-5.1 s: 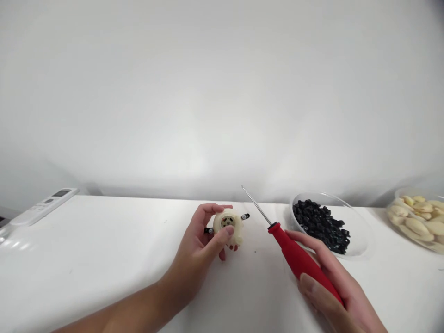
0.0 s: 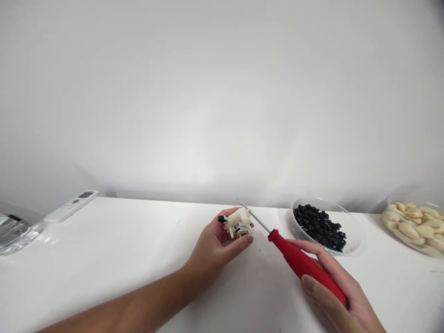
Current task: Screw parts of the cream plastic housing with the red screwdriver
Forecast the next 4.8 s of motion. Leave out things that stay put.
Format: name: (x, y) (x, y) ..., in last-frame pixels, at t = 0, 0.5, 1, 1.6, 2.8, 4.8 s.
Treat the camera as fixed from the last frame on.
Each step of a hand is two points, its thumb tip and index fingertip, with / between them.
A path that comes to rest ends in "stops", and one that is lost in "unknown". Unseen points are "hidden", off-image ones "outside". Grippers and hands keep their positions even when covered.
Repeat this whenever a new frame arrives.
cream plastic housing with motor: (238, 224) (242, 237) (224, 212) (221, 205) (245, 243) (233, 218)
red screwdriver: (293, 255) (282, 258) (286, 267) (284, 261) (277, 259) (278, 260)
left hand: (250, 234)/(245, 214) (262, 254)/(254, 224) (241, 218)/(234, 202) (227, 213)/(230, 206) (253, 251)/(264, 230) (224, 208)/(240, 204)
right hand: (302, 268)/(291, 244) (289, 284)/(284, 247) (294, 296)/(284, 253) (289, 285)/(283, 250) (282, 285)/(277, 249) (282, 281)/(275, 249)

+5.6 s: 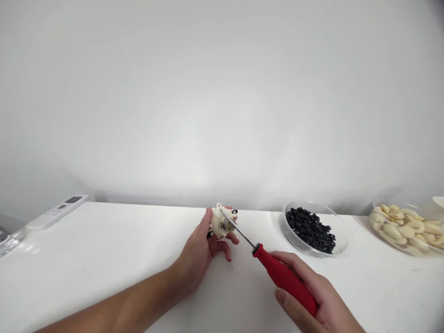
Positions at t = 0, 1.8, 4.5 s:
cream plastic housing with motor: (222, 223) (225, 224) (238, 250)
left hand: (213, 208)/(233, 212) (228, 223)/(233, 212) (206, 261)/(223, 298)

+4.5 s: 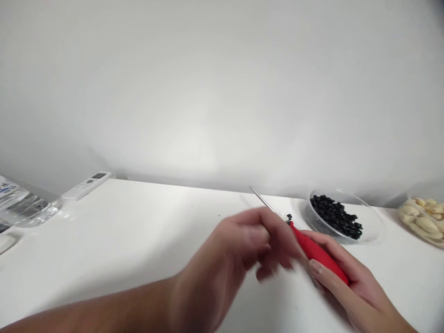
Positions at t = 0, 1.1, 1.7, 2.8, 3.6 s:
cream plastic housing with motor: (287, 223) (264, 223) (246, 202) (235, 196) (240, 199)
left hand: (254, 231)/(274, 267) (279, 232)/(273, 204) (244, 189)/(255, 188) (230, 183)/(248, 190) (233, 184)/(248, 182)

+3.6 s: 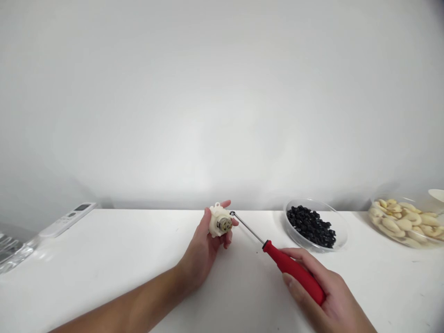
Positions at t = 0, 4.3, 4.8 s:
left hand: (211, 208)/(228, 203) (217, 209)/(240, 214) (219, 210)/(236, 212)

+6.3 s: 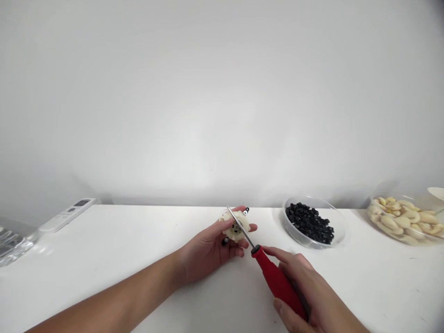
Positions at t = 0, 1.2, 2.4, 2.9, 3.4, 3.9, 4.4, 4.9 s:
cream plastic housing with motor: (235, 227) (229, 234) (227, 237) (231, 242) (236, 246) (229, 228) (231, 230) (232, 231)
red screwdriver: (268, 268) (270, 271) hidden (273, 274) (281, 272) (276, 269) (275, 269) (271, 277)
left hand: (233, 218)/(243, 211) (236, 226)/(240, 221) (236, 231)/(237, 229) (248, 246)/(245, 239) (245, 236)/(251, 235) (227, 217)/(240, 216) (231, 231)/(241, 219) (233, 233)/(242, 219)
right hand: (278, 300)/(266, 251) (274, 290)/(274, 291) unknown

